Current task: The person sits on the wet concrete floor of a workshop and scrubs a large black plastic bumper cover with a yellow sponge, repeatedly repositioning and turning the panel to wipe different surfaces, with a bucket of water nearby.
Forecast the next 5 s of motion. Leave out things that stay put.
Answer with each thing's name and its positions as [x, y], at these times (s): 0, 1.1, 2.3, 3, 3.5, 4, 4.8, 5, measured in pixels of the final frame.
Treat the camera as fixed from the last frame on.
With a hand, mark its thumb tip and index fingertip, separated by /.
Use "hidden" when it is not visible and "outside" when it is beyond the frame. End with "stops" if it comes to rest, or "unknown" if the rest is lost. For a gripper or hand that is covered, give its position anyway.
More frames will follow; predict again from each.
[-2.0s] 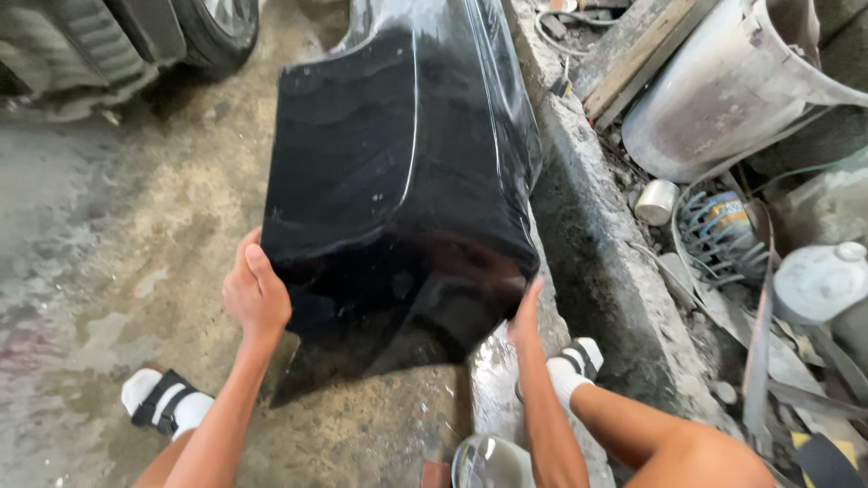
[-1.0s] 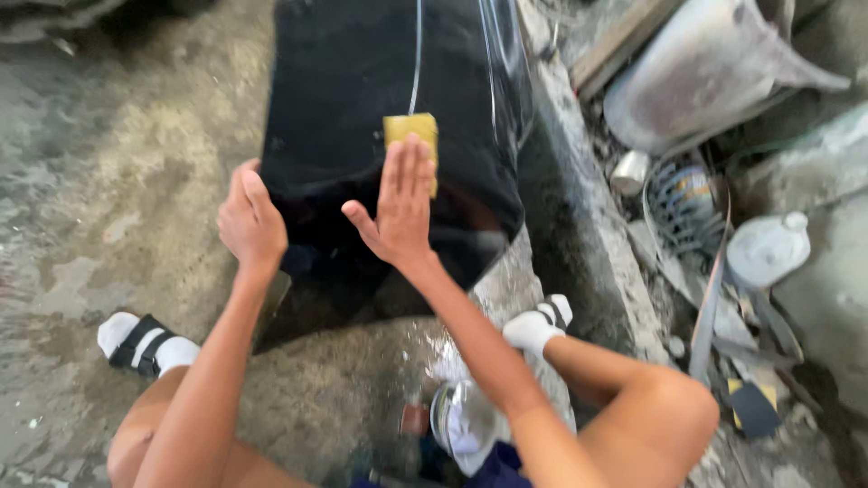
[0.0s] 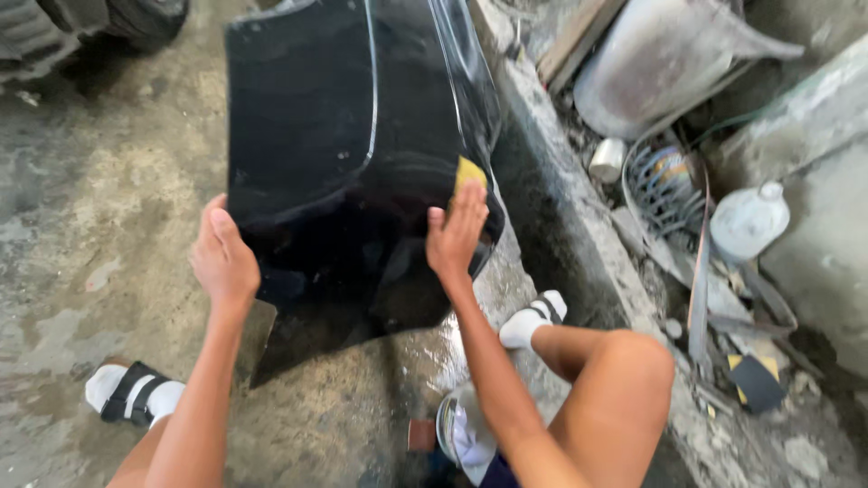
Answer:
yellow sponge: [469, 180] [367, 92] [357, 88] [377, 91] [384, 118] [361, 157] hidden hidden
left hand: [217, 211]/[226, 197] [236, 207]/[242, 191] [241, 208]/[248, 193] [238, 203]/[251, 190] [232, 203]/[253, 194] [224, 206]/[246, 202] [219, 207]/[239, 204] [221, 206]/[239, 203]
right hand: [431, 201]/[469, 174] [353, 151]/[360, 89] [338, 162]/[346, 98] [326, 145]/[356, 83] [343, 176]/[373, 116] [368, 205]/[357, 169] [501, 361]/[480, 355] [502, 364]/[480, 357]

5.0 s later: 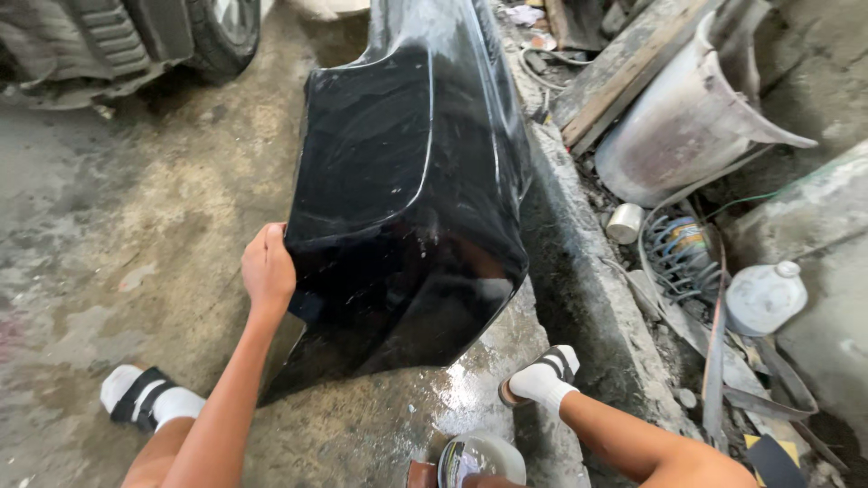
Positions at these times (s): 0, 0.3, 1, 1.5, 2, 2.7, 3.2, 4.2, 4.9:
yellow sponge: hidden hidden [448, 210] [473, 167] [479, 141] [423, 88] [440, 72] [302, 114] [359, 193]
right hand: [512, 415]/[490, 405] [507, 435]/[485, 421] [437, 222]/[456, 202] [453, 186]/[476, 159] [460, 156]/[474, 147] [397, 120]/[425, 93] [411, 91]/[433, 60] [263, 172]/[283, 117] [332, 265]/[353, 204]

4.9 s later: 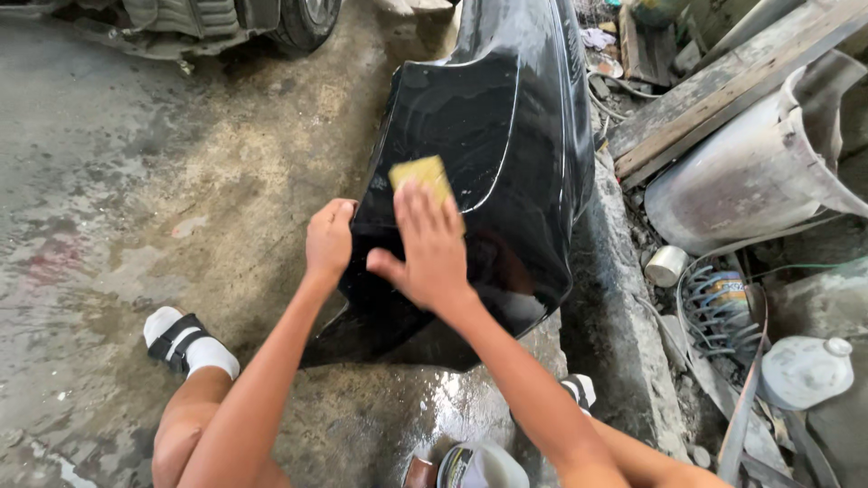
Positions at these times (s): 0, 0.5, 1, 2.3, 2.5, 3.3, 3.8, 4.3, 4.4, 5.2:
black plastic bumper cover: [475, 174] [476, 171] [478, 174] [473, 179] [471, 182] [467, 194] [469, 189] stops
yellow sponge: [423, 187] [381, 187] [391, 202] [498, 234] [396, 291] hidden hidden [498, 253] [454, 233] [497, 253]
left hand: [344, 203]/[355, 204] [335, 193]/[359, 201] [330, 183]/[358, 191] [351, 203]/[359, 202] [346, 202]/[354, 203] [344, 200]/[341, 228] [352, 195]/[355, 216] [361, 197]/[365, 202] [361, 196]/[365, 205] [358, 199]/[359, 211]
right hand: [384, 252]/[414, 196] [345, 255]/[374, 200] [358, 282]/[373, 230] [437, 263]/[463, 247] [388, 307]/[384, 289] [473, 444]/[464, 440] outside [498, 286]/[500, 268] [452, 256]/[458, 226] [474, 281]/[485, 255]

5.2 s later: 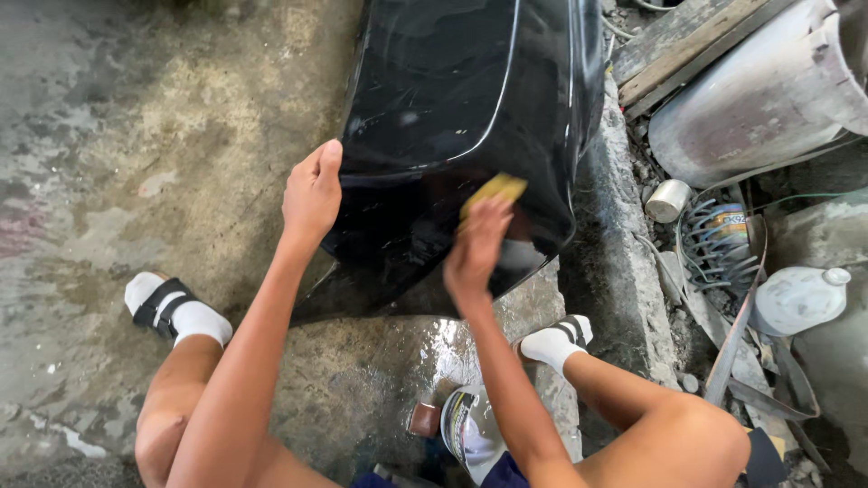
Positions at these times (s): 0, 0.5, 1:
yellow sponge: [494, 197] [428, 199] [432, 115]
right hand: [469, 228]/[480, 199] [416, 238]/[419, 209] [392, 169]/[422, 128]

